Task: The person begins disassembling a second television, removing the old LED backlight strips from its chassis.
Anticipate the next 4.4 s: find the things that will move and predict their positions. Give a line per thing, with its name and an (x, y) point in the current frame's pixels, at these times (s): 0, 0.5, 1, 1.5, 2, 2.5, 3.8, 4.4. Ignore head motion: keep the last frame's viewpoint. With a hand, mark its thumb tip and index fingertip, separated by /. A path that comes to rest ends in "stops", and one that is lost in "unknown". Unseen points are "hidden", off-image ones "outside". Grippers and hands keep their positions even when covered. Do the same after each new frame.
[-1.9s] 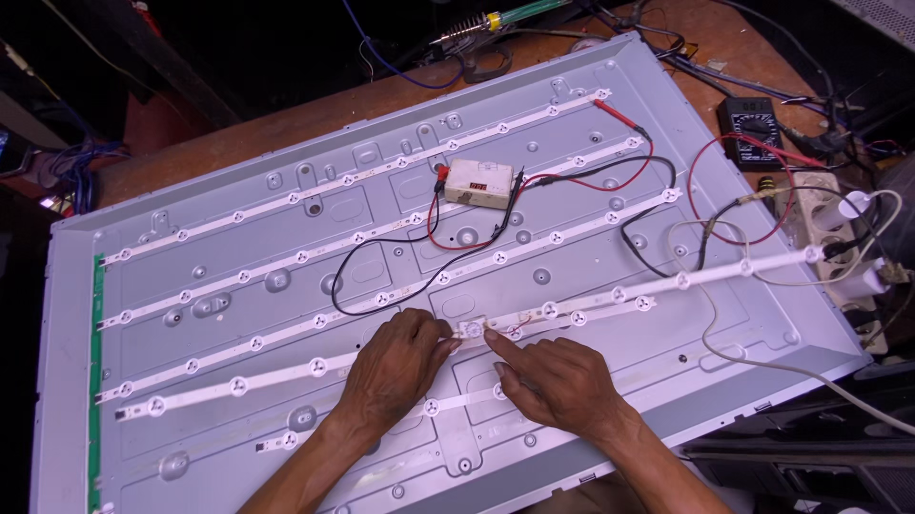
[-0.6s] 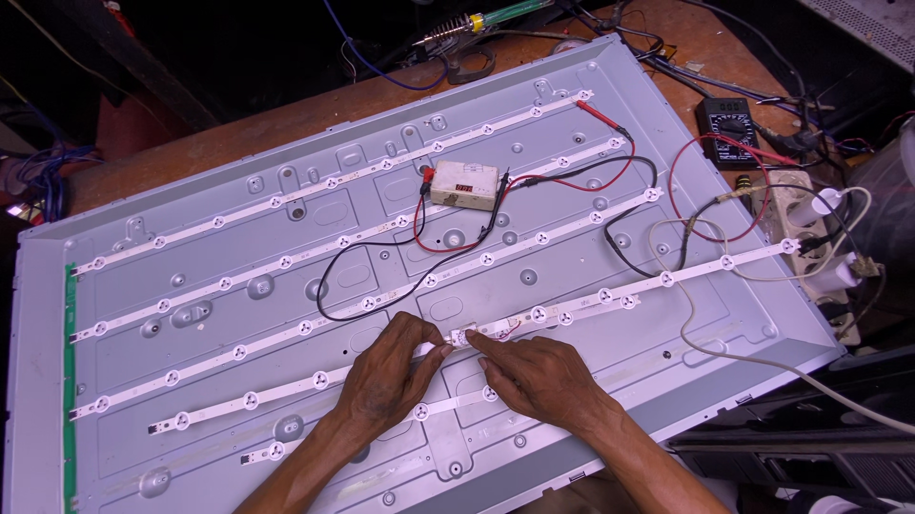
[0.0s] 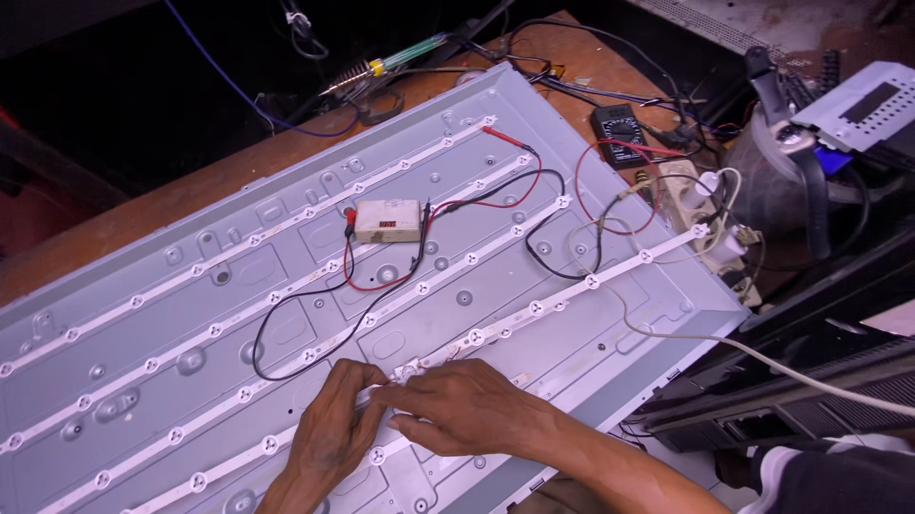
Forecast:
long spliced LED strip with red jumper wire: (400, 376) (395, 376) (400, 384) (398, 386) (397, 385) (408, 394) (432, 382) (432, 382)
left hand: (381, 391)/(383, 386) (381, 409)/(377, 380) (384, 403)/(381, 388) (386, 403)/(381, 389) (387, 401)/(381, 389) (408, 415)/(391, 390) (514, 273)/(502, 234) (543, 245)/(510, 213)
right hand: (402, 417)/(381, 399) (380, 458)/(343, 406) (443, 277)/(451, 220) (431, 326)/(445, 244) outside (442, 344)/(452, 291) (518, 285)/(554, 241) (527, 282)/(548, 243)

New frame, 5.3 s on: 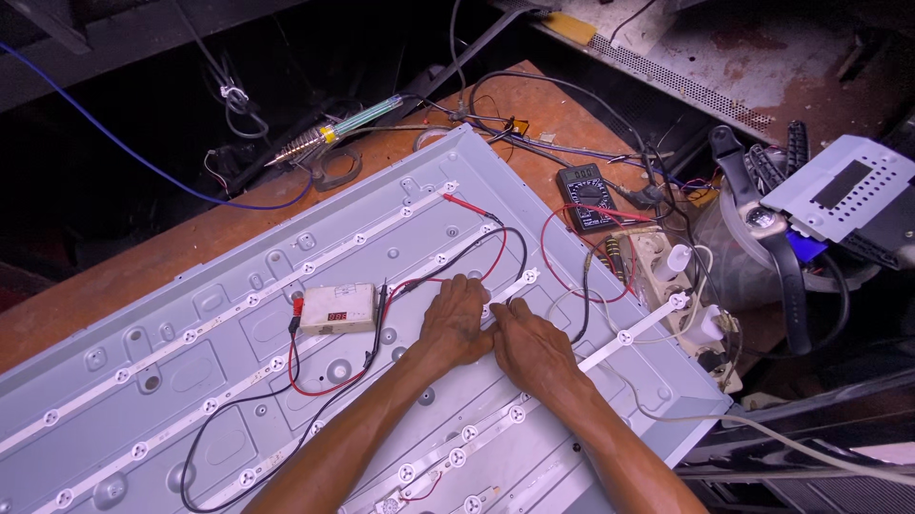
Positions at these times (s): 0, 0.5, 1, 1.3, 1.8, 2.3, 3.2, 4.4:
white LED backlight strip: (486, 306) (479, 317) (483, 302) (483, 304) (477, 320) (447, 337) (447, 331) (466, 319)
left hand: (491, 327)/(482, 304) (487, 346)/(480, 302) (496, 345)/(475, 309) (497, 345)/(473, 312) (493, 345)/(472, 319) (456, 382)/(436, 346) (413, 418)/(395, 372) (348, 468)/(320, 424)
right hand: (502, 333)/(495, 316) (486, 320)/(494, 293) (472, 307)/(493, 305) (470, 310)/(494, 307) (466, 312)/(500, 304) (436, 328)/(451, 337) (440, 327)/(456, 341) (319, 444)/(325, 412)

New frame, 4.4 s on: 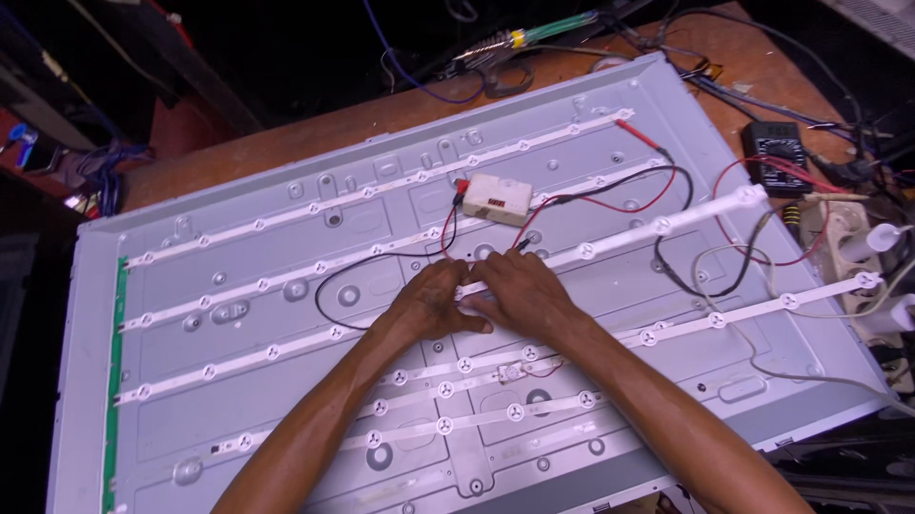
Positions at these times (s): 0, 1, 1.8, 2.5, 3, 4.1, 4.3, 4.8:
white LED backlight strip: (608, 244) (681, 256) (574, 325) stops
left hand: (488, 328)/(468, 288) (443, 342)/(426, 295) (405, 364)/(388, 315) (417, 360)/(392, 311) (419, 360)/(393, 310) (420, 362)/(381, 317) (408, 360)/(369, 325) (404, 359)/(364, 322)
right hand: (466, 303)/(475, 279) (538, 287)/(548, 271) (411, 327)/(414, 307) (407, 314)/(417, 305) (393, 310)/(420, 305) (386, 304)/(420, 310) (386, 305)/(416, 315) (365, 318)/(391, 326)

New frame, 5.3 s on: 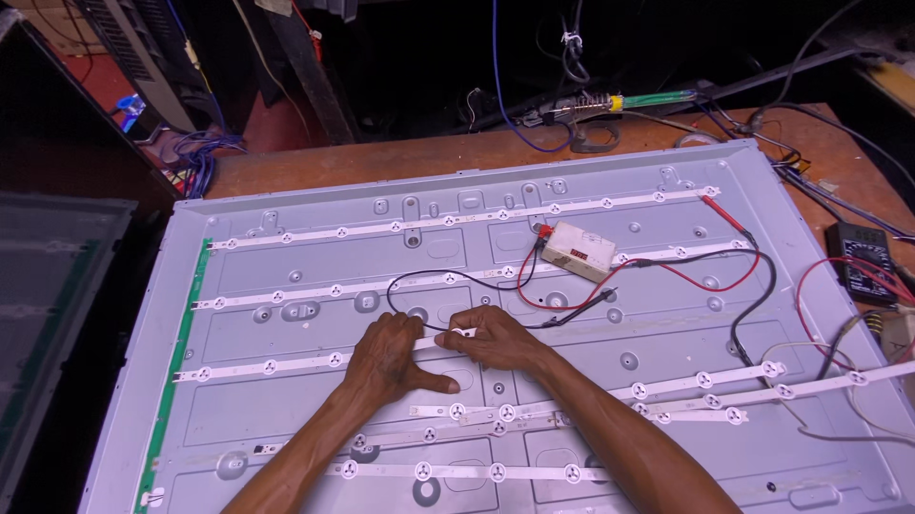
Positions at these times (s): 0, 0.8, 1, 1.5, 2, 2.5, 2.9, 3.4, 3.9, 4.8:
white LED backlight strip with end connector: (337, 358) (317, 362) (322, 362) (315, 359) (310, 359) (316, 357) (303, 360) (298, 357) (294, 360) (283, 363)
left hand: (454, 391)/(417, 346) (415, 383)/(375, 355) (412, 386)/(375, 353) (408, 381)/(372, 354) (403, 382)/(365, 358) (380, 383)/(336, 360) (372, 384)/(325, 370) (354, 379)/(309, 365) (336, 375)/(292, 367) (314, 370)/(275, 369)
right hand: (442, 340)/(460, 353) (444, 345)/(455, 353) (398, 370)/(419, 338) (381, 356)/(407, 356) (370, 353)/(397, 349) stops

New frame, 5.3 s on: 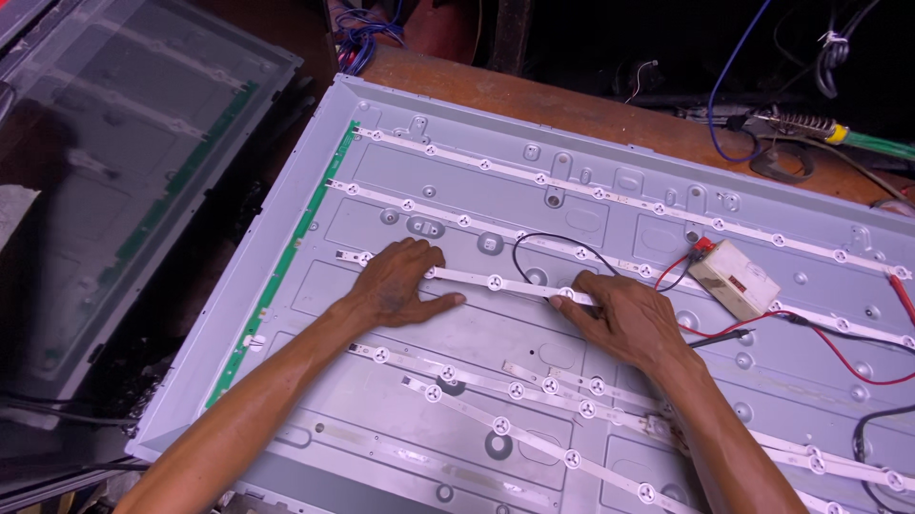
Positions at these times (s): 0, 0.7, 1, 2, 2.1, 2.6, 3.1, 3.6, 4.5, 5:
long spliced LED strip with red jumper wire: (655, 425) (655, 425) (655, 425) (544, 364) (588, 369) (672, 389) (668, 383) (665, 395) (701, 389) (658, 374)
white LED backlight strip with end connector: (495, 283) (889, 492) outside outside stops
left hand: (458, 300)/(435, 277) (597, 387)/(580, 374) (603, 432)/(607, 404) (597, 449)/(624, 444) (632, 479)/(649, 457) (662, 389)/(649, 378) (654, 380)/(637, 371) (656, 408)/(638, 384) (687, 396)/(675, 385) (650, 380)/(644, 381)
right hand: (560, 303)/(580, 307) (727, 448)/(744, 443) (719, 491)/(738, 466) (646, 410)/(652, 394) (689, 421)/(691, 400) (792, 454)/(790, 429) (776, 432)/(771, 416) (773, 435)/(763, 422) (744, 423)/(735, 407) (679, 417)/(667, 410)

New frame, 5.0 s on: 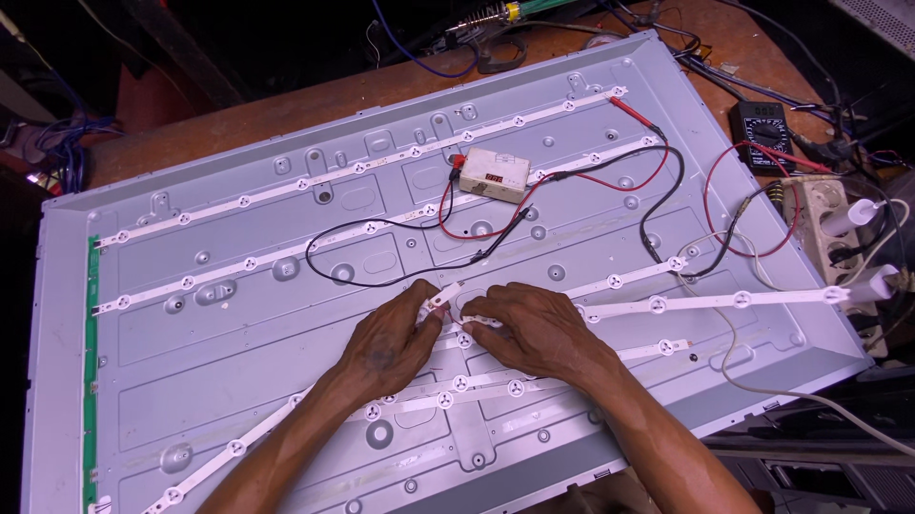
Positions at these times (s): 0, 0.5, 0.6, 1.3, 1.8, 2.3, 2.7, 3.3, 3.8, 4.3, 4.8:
long spliced LED strip with red jumper wire: (446, 300) (433, 325) (432, 329) (504, 380) (543, 346) hidden hidden hidden hidden hidden hidden
white LED tester box with red and black leads: (495, 174) (495, 174) (495, 174) (488, 171) (517, 311) (524, 346) (524, 346) hidden hidden hidden hidden
left hand: (432, 311)/(437, 313) (432, 325)/(428, 337) (428, 328)/(420, 342) (497, 365)/(500, 350) (494, 292)/(471, 299) (503, 222)/(499, 207) (521, 181)/(511, 180) (539, 180)/(532, 182) (615, 162)/(591, 153) (619, 157)/(590, 150) (624, 158)/(594, 149)
right hand: (467, 325)/(464, 324) (438, 380)/(427, 380) (426, 387)/(418, 372) (472, 197)/(504, 145) (497, 337)/(524, 291) (518, 213)/(537, 188) (533, 173)/(552, 170) (558, 168)/(580, 154) (603, 135)/(638, 134) (613, 116)/(637, 138) (654, 108)/(656, 142)

